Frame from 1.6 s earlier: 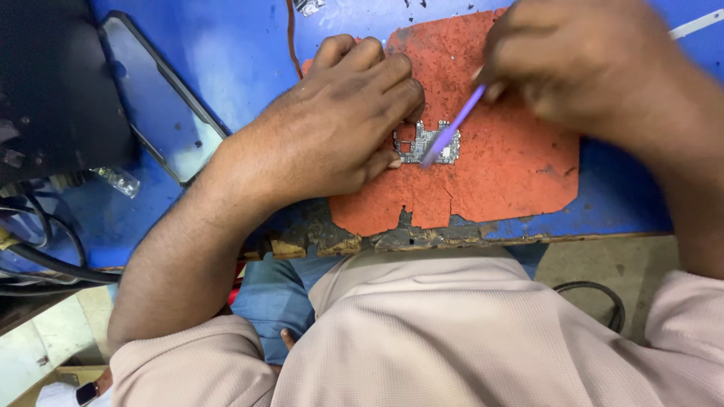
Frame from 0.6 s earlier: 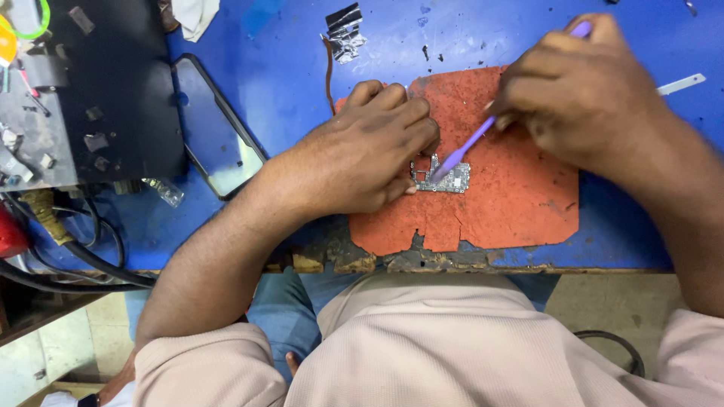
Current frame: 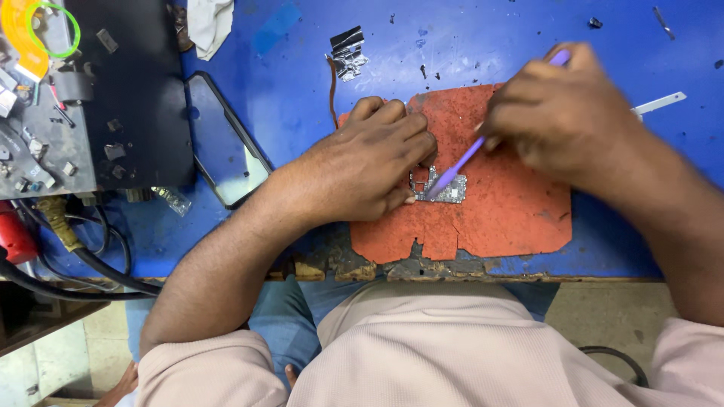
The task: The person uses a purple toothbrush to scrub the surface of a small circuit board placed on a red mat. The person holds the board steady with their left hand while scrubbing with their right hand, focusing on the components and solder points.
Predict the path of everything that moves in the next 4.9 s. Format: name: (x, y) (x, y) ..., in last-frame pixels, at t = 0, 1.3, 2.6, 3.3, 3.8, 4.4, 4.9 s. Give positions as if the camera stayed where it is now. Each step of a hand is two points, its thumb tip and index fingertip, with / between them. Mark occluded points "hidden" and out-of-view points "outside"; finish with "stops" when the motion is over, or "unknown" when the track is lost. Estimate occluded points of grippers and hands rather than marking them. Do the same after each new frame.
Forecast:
purple toothbrush: (493, 129) (506, 126) (513, 123) (498, 129) (494, 137) (481, 147) (499, 125)
right hand: (516, 132)/(491, 136) (522, 125)/(505, 130) (517, 123)/(510, 124) (517, 131)/(501, 136) (517, 143)/(497, 146) (502, 149)/(490, 156) (512, 131)/(499, 131)

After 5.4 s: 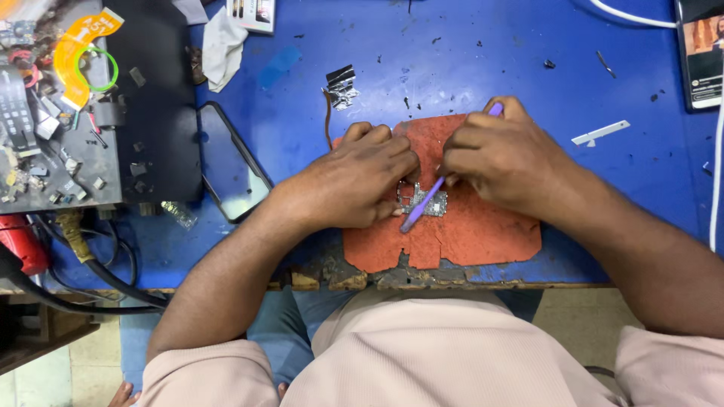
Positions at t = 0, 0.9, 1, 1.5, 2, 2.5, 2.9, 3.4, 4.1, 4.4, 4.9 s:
purple toothbrush: (449, 171) (474, 145) (452, 167) (478, 143) (459, 158) (478, 137) (470, 143) (463, 156) (476, 142) (467, 151) (456, 164)
right hand: (463, 173)/(455, 174) (478, 150)/(475, 148) (466, 170)/(463, 170) (478, 142)/(471, 143) (473, 157)/(465, 163) (483, 136)/(477, 138) (475, 143)/(468, 145) (480, 157)/(467, 160) (478, 145)/(474, 144) (475, 157)/(466, 156) (466, 164)/(455, 164)

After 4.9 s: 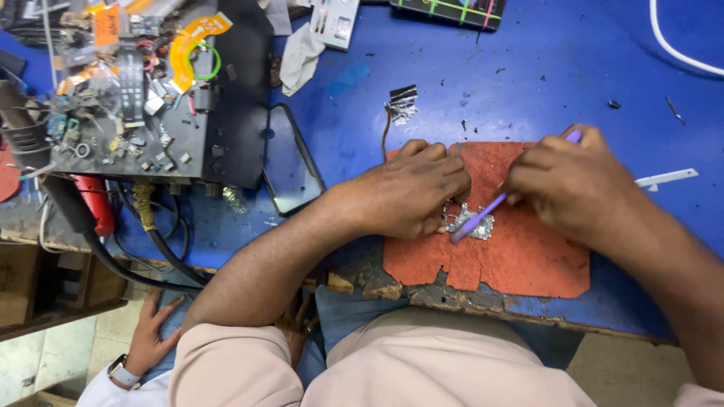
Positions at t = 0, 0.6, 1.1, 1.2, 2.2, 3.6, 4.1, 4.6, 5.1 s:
purple toothbrush: (512, 190) (528, 175) (515, 189) (525, 178) (514, 184) (512, 197) (533, 179) (512, 201) (530, 175)
right hand: (523, 191)/(511, 189) (530, 183)/(524, 181) (520, 190)/(514, 191) (527, 182)/(524, 182) (522, 188)/(520, 189) (533, 197)/(528, 204) (539, 179)/(531, 180) (533, 200)/(523, 208) (537, 175)/(533, 178)

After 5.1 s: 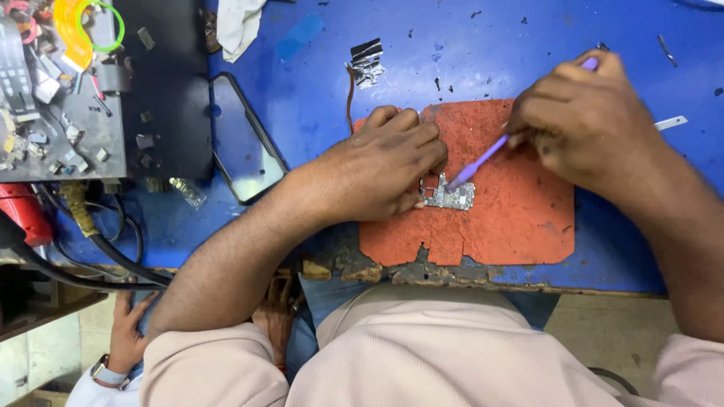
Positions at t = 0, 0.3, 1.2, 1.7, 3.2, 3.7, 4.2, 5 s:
purple toothbrush: (517, 130) (512, 136) (485, 157) (505, 136) (488, 153) (494, 140) stops
right hand: (524, 129)/(520, 133) (516, 136)/(515, 140) (512, 156)/(493, 163) (530, 132)/(505, 138) (510, 156)/(491, 157) (520, 143)/(498, 142) (525, 145)/(502, 146) (521, 141)/(499, 144)

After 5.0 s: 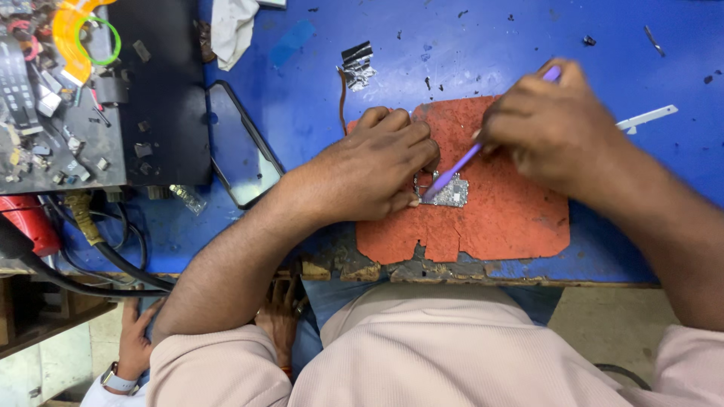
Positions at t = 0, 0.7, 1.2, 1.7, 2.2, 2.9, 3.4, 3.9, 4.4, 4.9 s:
purple toothbrush: (486, 139) (481, 150) (496, 145) (510, 161) (496, 184) (490, 180) (511, 175) (506, 177) (509, 172) (509, 179)
left hand: (408, 194)/(426, 164) (405, 194)/(424, 164) (404, 189)/(425, 167) (410, 191)/(425, 166) (410, 192)/(420, 170) (410, 186)/(420, 168) (412, 189)/(424, 167) (405, 183)/(417, 169) (405, 183)/(422, 167) (417, 181)/(419, 166)
right hand: (513, 138)/(491, 141) (498, 150)/(484, 152) (509, 156)/(497, 155) (544, 168)/(518, 161) (511, 204)/(495, 186) (507, 195)/(486, 180) (522, 187)/(508, 172) (523, 188)/(513, 176) (514, 184)/(509, 170) (509, 187)/(505, 173)

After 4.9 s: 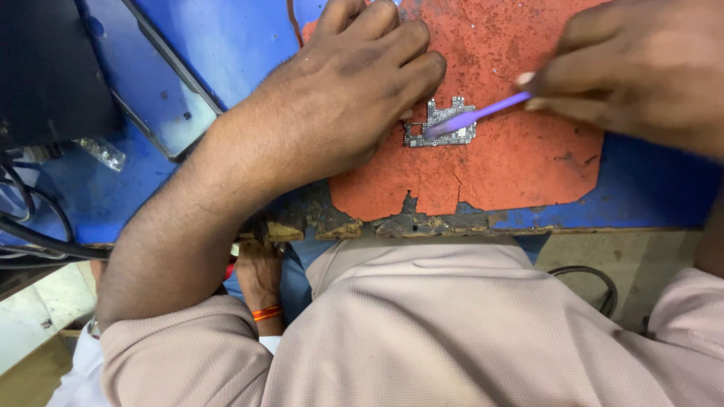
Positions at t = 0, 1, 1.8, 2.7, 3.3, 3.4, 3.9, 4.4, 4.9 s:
purple toothbrush: (534, 94) (533, 99) (507, 104) (548, 92) (533, 95) (549, 90) (512, 99) (553, 65) (589, 13)
left hand: (413, 106)/(415, 83) (385, 103)/(413, 87) (394, 106)/(411, 96) (393, 111)/(416, 92) (389, 107)/(413, 84) (387, 106)/(412, 84) (380, 108)/(411, 89) (389, 105)/(420, 95) (407, 169)/(420, 89)
right hand: (533, 106)/(530, 86) (542, 118)/(532, 99) (529, 129)/(511, 105) (563, 103)/(560, 92) (562, 113)/(545, 89) (541, 99)/(540, 78) (532, 117)/(519, 102) (570, 85)/(562, 57) (596, 23)/(576, 4)

